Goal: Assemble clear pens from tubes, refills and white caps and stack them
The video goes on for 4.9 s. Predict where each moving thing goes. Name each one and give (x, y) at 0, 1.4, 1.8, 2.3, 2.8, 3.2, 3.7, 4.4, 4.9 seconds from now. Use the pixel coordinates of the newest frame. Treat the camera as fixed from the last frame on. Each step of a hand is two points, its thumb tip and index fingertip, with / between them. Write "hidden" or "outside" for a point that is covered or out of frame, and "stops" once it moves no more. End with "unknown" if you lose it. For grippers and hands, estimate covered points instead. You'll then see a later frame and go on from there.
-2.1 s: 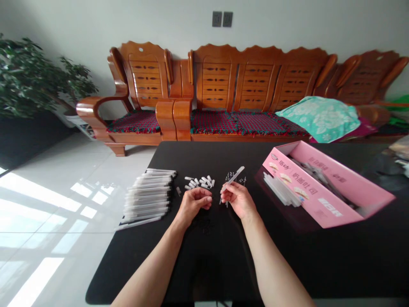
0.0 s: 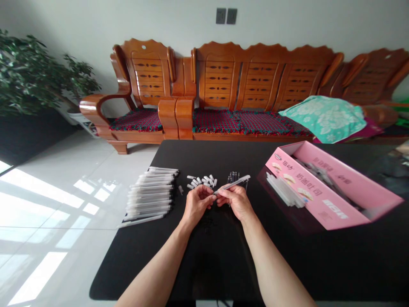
clear pen tube: (232, 184) (216, 185) (205, 194) (180, 199) hidden hidden hidden hidden hidden
clear pen tube: hidden hidden hidden hidden hidden hidden hidden (239, 181) (255, 177)
left hand: (219, 195)/(213, 193) (208, 190)/(206, 182) (197, 187)/(195, 185) (161, 203)/(161, 201) (128, 203)/(127, 202) (142, 190)/(140, 185) (209, 191)/(212, 190) (217, 198)/(216, 200) (210, 196)/(209, 200)
right hand: (220, 190)/(219, 191) (217, 198)/(221, 203) (216, 201)/(215, 203) (210, 201)/(210, 190) (216, 194)/(216, 185) (236, 185)/(234, 184) (274, 184)/(276, 192) (236, 181)/(237, 185) (254, 175)/(253, 176)

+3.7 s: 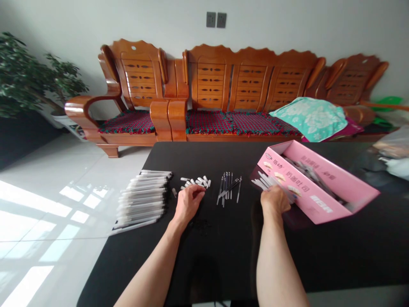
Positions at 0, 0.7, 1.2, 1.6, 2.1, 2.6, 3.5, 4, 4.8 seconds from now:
clear pen tube: hidden (232, 181) (247, 176) (247, 176) (239, 177) (227, 182) (228, 182) (227, 182) (223, 182)
left hand: (203, 192)/(206, 191) (211, 199)/(210, 201) (204, 197)/(203, 202) (205, 200)/(205, 203) (206, 199)/(206, 202) (195, 184)/(195, 189) (208, 222)/(211, 221) (207, 193)/(211, 193) (211, 195)/(208, 197)
right hand: (266, 183)/(268, 190) (229, 181)/(230, 185) (246, 175)/(245, 176) (245, 175)/(244, 176) (236, 177)/(236, 179) (228, 182)/(224, 182) (229, 181)/(228, 180) (227, 181)/(226, 181) (222, 184)/(223, 183)

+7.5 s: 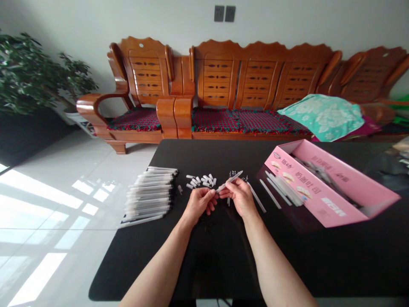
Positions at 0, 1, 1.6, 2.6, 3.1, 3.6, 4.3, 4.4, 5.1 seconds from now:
clear pen tube: (229, 182) (228, 182) (230, 183) (230, 183) (228, 185) (228, 186) (217, 183) (205, 181) hidden
white pen cap: hidden hidden (191, 190) (211, 194) (211, 194) (211, 193) hidden hidden hidden
left hand: (216, 188)/(217, 198) (186, 191)/(190, 183) (190, 192)/(191, 184) (216, 195)/(213, 194) (217, 192)/(215, 196) (215, 192)/(216, 194) (200, 187)/(203, 185) (189, 185)/(192, 184) (132, 199)/(135, 195)
right hand: (226, 183)/(228, 183) (228, 183)/(225, 176) (231, 185)/(230, 179) (236, 178)/(233, 180) (231, 181)/(231, 181) (230, 182)/(230, 183) (235, 179)/(230, 178) (236, 178)/(231, 178) (240, 176)/(237, 177)

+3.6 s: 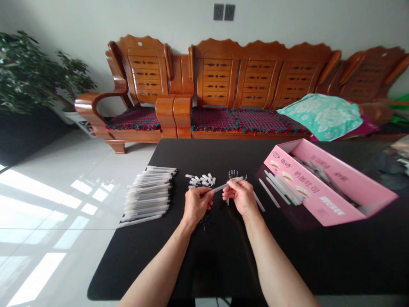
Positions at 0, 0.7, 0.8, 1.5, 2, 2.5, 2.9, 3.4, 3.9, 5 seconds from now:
clear pen tube: (227, 185) (216, 182) (204, 180) hidden hidden hidden hidden hidden hidden hidden
clear pen tube: (258, 200) (258, 200) (258, 200) (258, 200) (252, 190) (251, 188) (253, 180) (257, 177) (250, 178) (230, 186)
left hand: (214, 191)/(215, 193) (199, 186)/(202, 185) (188, 184)/(191, 183) (131, 199)/(134, 195) (183, 182)/(184, 177) (223, 194)/(223, 195) (216, 192)/(217, 195) (212, 196)/(214, 198) stops
right hand: (229, 181)/(229, 182) (234, 178)/(229, 178) (235, 177)/(230, 177) (239, 176)/(236, 176) (251, 191)/(256, 194) (249, 180)/(250, 185) (254, 176)/(254, 181) (264, 176)/(262, 178) (253, 175)/(252, 178) (231, 183)/(230, 177)

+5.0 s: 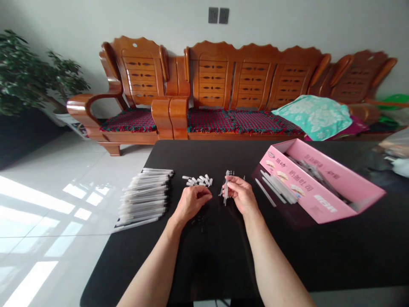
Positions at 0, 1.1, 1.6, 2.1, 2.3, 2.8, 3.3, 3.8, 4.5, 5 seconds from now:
left hand: (212, 197)/(212, 199) (211, 190)/(210, 190) (214, 192)/(212, 190) (216, 192)/(213, 192) (216, 192)/(213, 192) (216, 191)/(212, 192) (216, 192)/(213, 190) (216, 189)/(212, 196) (215, 191)/(213, 189) (212, 188)/(212, 192)
right hand: (228, 183)/(226, 178) (231, 181)/(233, 172) (230, 182)/(231, 177) (228, 183)/(231, 180) stops

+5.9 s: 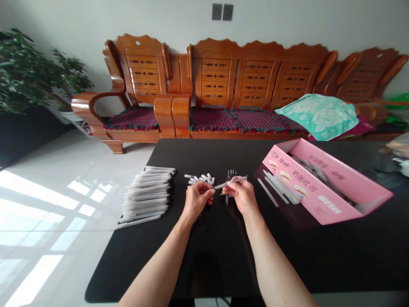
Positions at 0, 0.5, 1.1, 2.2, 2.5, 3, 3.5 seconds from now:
left hand: (217, 189)/(213, 189) (216, 188)/(212, 184) (218, 191)/(215, 196) (202, 186)/(207, 183) (203, 188)/(206, 188) (208, 190)/(209, 189) (212, 191)/(214, 189)
right hand: (228, 182)/(232, 181) (228, 182)/(232, 180) (227, 183)/(231, 181) (230, 182)/(230, 171) (232, 181)/(228, 178) (234, 178)/(231, 177) (231, 179)/(229, 180)

